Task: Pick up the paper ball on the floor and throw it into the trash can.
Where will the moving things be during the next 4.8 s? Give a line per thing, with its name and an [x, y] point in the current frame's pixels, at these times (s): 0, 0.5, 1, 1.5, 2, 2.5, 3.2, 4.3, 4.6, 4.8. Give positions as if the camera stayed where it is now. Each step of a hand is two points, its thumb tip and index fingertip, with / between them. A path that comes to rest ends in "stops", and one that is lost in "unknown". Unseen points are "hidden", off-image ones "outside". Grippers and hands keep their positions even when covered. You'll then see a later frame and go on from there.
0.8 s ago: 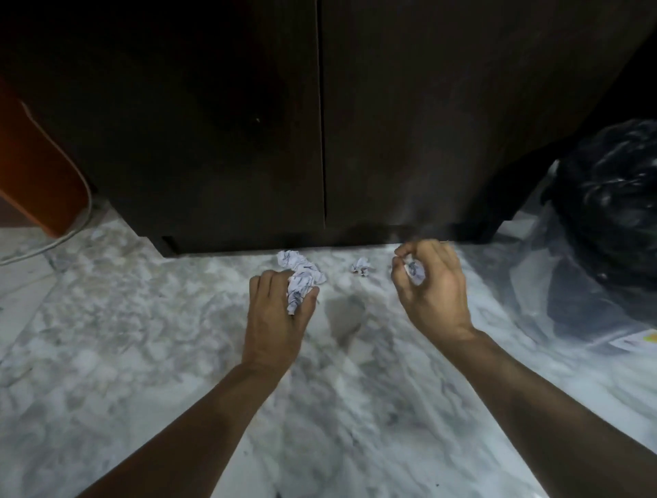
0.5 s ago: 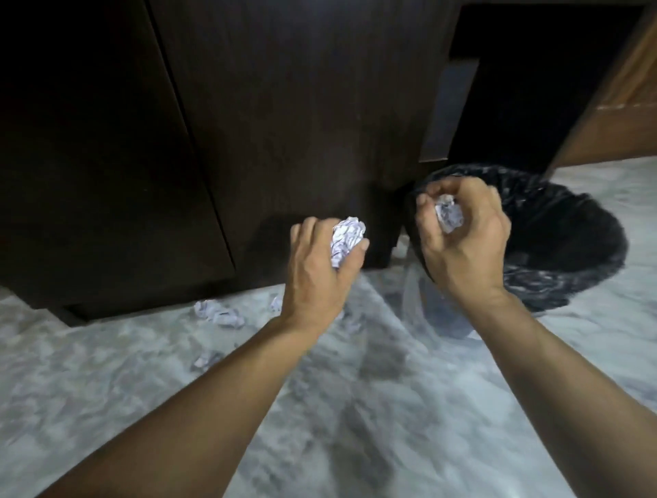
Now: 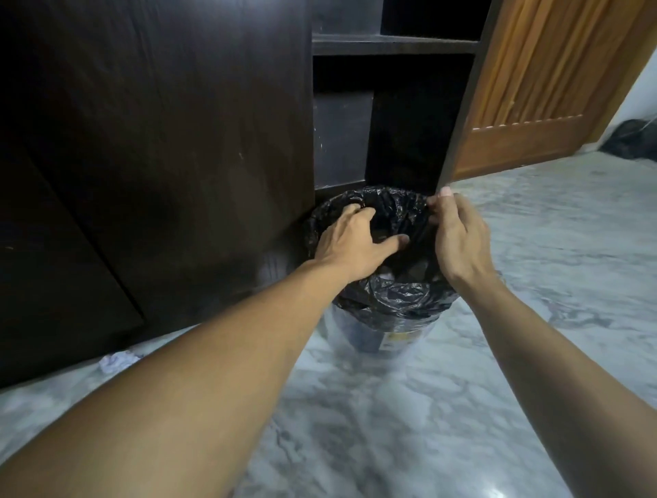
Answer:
bunch of crumpled white paper scraps: [119, 361] [119, 361] [119, 361] [160, 346] [192, 350] [174, 367] [196, 291] hidden hidden hidden
large crumpled white paper wad: hidden [244, 335] [244, 335] [244, 335] [241, 343] [253, 351] [252, 290] hidden hidden hidden
left hand: [405, 233]/[371, 203] [247, 324]/[224, 297] [171, 402]/[107, 373] [199, 358]/[184, 328] [192, 349]/[193, 345] [181, 372]/[185, 368] [192, 296]/[204, 290] [386, 263]/[336, 227] [383, 273]/[327, 224] [382, 270]/[335, 216]
right hand: [448, 187]/[430, 212] [277, 271]/[279, 272] [227, 366]/[252, 313] [223, 345]/[231, 325] [226, 350]/[230, 346] [239, 353]/[244, 351] [230, 292]/[237, 280] [414, 275]/[431, 260] [407, 264]/[424, 262] [410, 244]/[435, 244]

